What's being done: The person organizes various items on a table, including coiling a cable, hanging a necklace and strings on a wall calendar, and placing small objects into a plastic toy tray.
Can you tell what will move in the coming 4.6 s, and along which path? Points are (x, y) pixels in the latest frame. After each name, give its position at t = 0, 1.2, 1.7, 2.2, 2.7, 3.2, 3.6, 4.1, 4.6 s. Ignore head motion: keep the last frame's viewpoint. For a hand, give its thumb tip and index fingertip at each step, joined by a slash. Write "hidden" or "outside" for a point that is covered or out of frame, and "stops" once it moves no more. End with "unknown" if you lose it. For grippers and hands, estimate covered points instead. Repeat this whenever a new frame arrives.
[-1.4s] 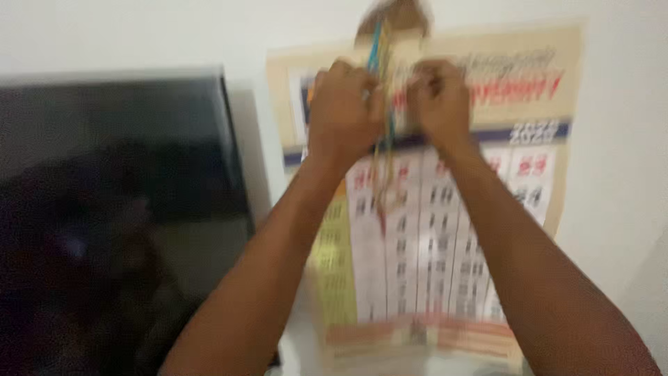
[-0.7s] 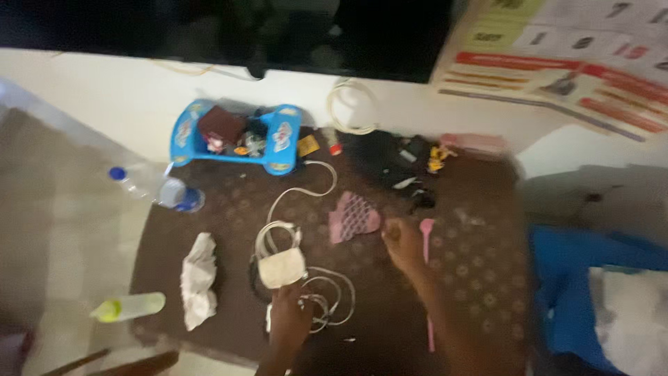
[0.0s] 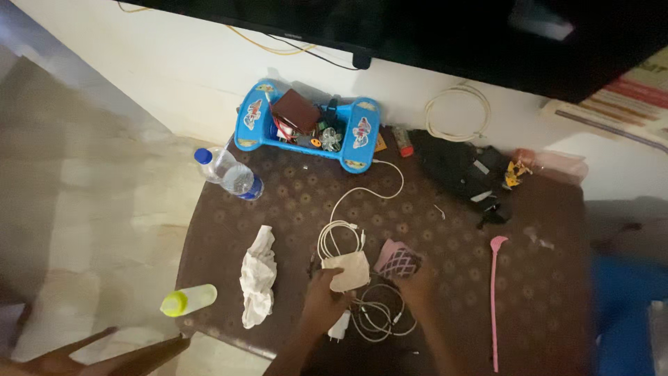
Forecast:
pink patterned cloth pouch: (398, 260) (328, 117) (326, 116) (329, 142) stops
black wallet: hidden hidden (365, 184) (402, 137) (330, 121) stops
white cable: (340, 239) (340, 239) (340, 239) (340, 239) (340, 239) (338, 241) (372, 250) (365, 264) (385, 284)
left hand: (352, 293)/(340, 269) (339, 148)/(336, 123) (328, 136)/(326, 118) (330, 148)/(324, 123) (316, 171)/(299, 146) (333, 148)/(334, 134) (366, 257)/(353, 224) (356, 246)/(350, 251) (349, 270)/(357, 284)
right hand: (389, 273)/(412, 253) (352, 189)/(365, 172) (353, 187)/(361, 187) (397, 148)/(411, 146) (360, 153)/(369, 148) (382, 232)/(388, 218) (404, 255)/(403, 252) (518, 305)/(523, 303) (400, 292)/(387, 273)

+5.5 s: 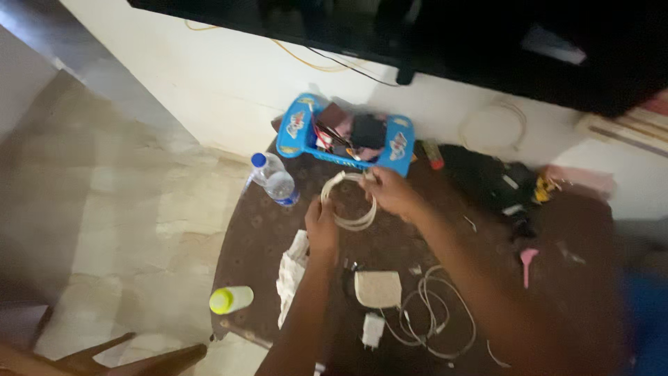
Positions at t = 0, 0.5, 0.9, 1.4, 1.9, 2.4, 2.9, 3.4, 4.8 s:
white cable: (349, 201) (321, 124) stops
white cable: (444, 308) (444, 308) (444, 308) (456, 292) (573, 264) (534, 298) (444, 257) (443, 327) (423, 321)
left hand: (329, 198)/(336, 196) (312, 133)/(302, 113) (334, 163)/(323, 150) (434, 311)/(426, 272) (462, 278)/(451, 278) (540, 323)/(537, 331) (500, 330)/(516, 342) outside (450, 374)/(449, 370)
right hand: (360, 182)/(364, 187) (326, 113)/(333, 106) (421, 194)/(431, 183) (481, 283)/(487, 278) outside (600, 369)/(629, 330) (493, 345)/(486, 327) outside/(503, 375) outside

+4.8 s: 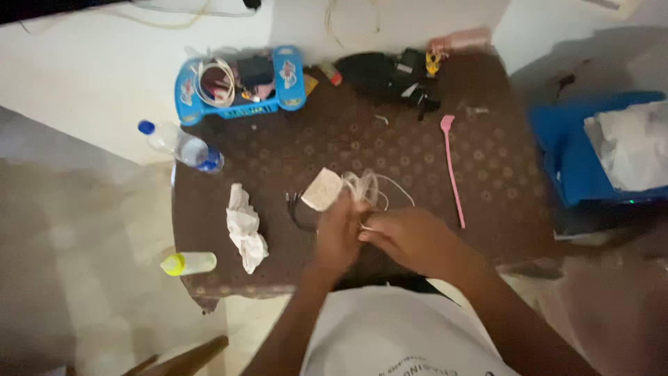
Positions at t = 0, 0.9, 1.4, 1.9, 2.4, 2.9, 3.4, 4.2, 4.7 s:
white cable: (360, 195) (411, 193) (374, 185) (249, 107) (216, 79) (218, 77) (208, 64) (219, 74) (219, 74)
cream zip pouch: (322, 189) (322, 189) (322, 189) (322, 189) (322, 189) (322, 189) (322, 189) (337, 209) (229, 64)
left hand: (355, 201)/(364, 205) (384, 186)/(397, 189) (352, 183)/(361, 193) (249, 125)/(240, 121) (223, 88)/(201, 70) (226, 92)/(204, 71) (226, 90)/(202, 70) (226, 105)/(199, 95) (240, 100)/(228, 83)
right hand: (367, 240)/(377, 238) (420, 182)/(400, 187) (380, 187)/(367, 198) (256, 102)/(262, 96) (212, 72)/(209, 63) (218, 85)/(204, 67) (226, 83)/(215, 65) (338, 201)/(348, 187) (237, 61)/(239, 49)

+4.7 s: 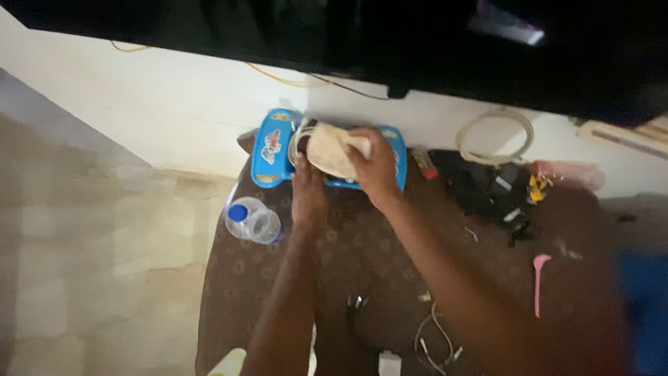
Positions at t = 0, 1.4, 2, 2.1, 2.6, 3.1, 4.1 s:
white cable: (305, 141) (305, 141) (305, 141) (305, 141) (305, 141) (305, 141) (300, 209)
cream zip pouch: (336, 150) (317, 183) (317, 183) (317, 183) (331, 238) (338, 245) (338, 245)
white charger plug: (389, 363) (389, 363) (390, 364) (389, 365) (480, 352) (510, 345) (514, 345)
left hand: (320, 176)/(312, 153) (327, 199)/(308, 177) (353, 279)/(332, 257) (353, 288)/(330, 267) (345, 259)/(323, 230) (324, 208)/(332, 183) (323, 256)/(311, 237)
right hand: (347, 151)/(353, 137) (337, 204)/(329, 193) outside/(392, 347) outside/(389, 349) (465, 368)/(473, 351) (487, 344)/(495, 335) (326, 211)/(328, 207)

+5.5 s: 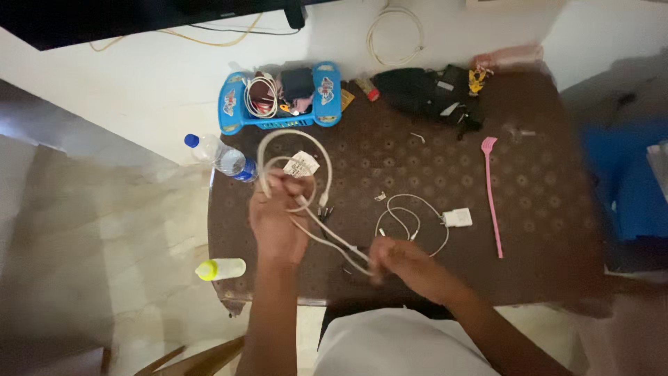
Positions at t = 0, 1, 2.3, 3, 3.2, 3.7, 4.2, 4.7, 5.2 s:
white cable: (297, 183) (464, 234) (419, 254) (394, 274) (373, 258) (328, 151) (277, 77) (275, 89) (275, 89)
left hand: (279, 178)/(290, 175) (424, 242)/(429, 261) (373, 244)/(379, 265) (373, 242)/(378, 268) (350, 225)/(349, 243) (294, 148)/(280, 142) (283, 97)/(261, 74) (281, 114)/(259, 98) (375, 231)/(357, 213)
right hand: (381, 248)/(374, 264) (519, 163)/(512, 173) (475, 219)/(444, 228) (429, 230)/(386, 254) (386, 231)/(373, 250) (326, 122)/(328, 133) (274, 58)/(283, 52) (360, 156)/(365, 155) (415, 233)/(436, 202)

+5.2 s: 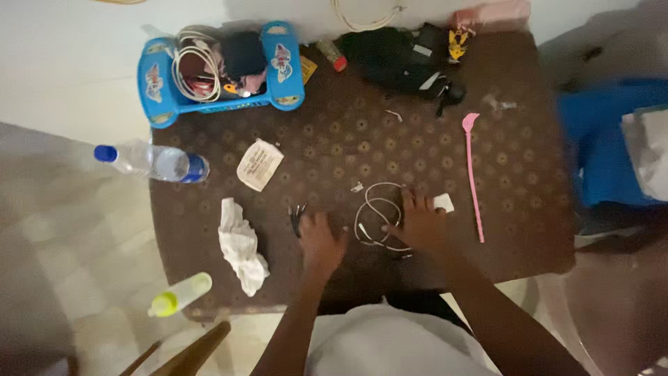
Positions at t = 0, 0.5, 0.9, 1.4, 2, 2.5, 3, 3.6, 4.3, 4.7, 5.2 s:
thin white cable: (382, 216) (395, 235) (525, 159) (554, 159) (246, 351) (350, 291) (265, 294) (321, 297) (397, 327) (356, 283) (217, 99)
left hand: (346, 229)/(323, 210) (386, 223)/(372, 201) (401, 224)/(388, 225) (333, 251)/(327, 254) outside/(30, 288) (280, 366)/(326, 373) (259, 282)/(284, 293) (254, 254)/(283, 283) (396, 298)/(398, 340) (324, 247)/(333, 259) (206, 155)/(201, 151)
right hand: (388, 221)/(408, 184) (407, 221)/(401, 217) outside/(660, 121) outside (291, 327)/(291, 290) (418, 210)/(425, 202) (308, 353)/(314, 339) (347, 364)/(342, 349) (410, 292)/(382, 291) (348, 254)/(337, 248) (206, 68)/(210, 72)

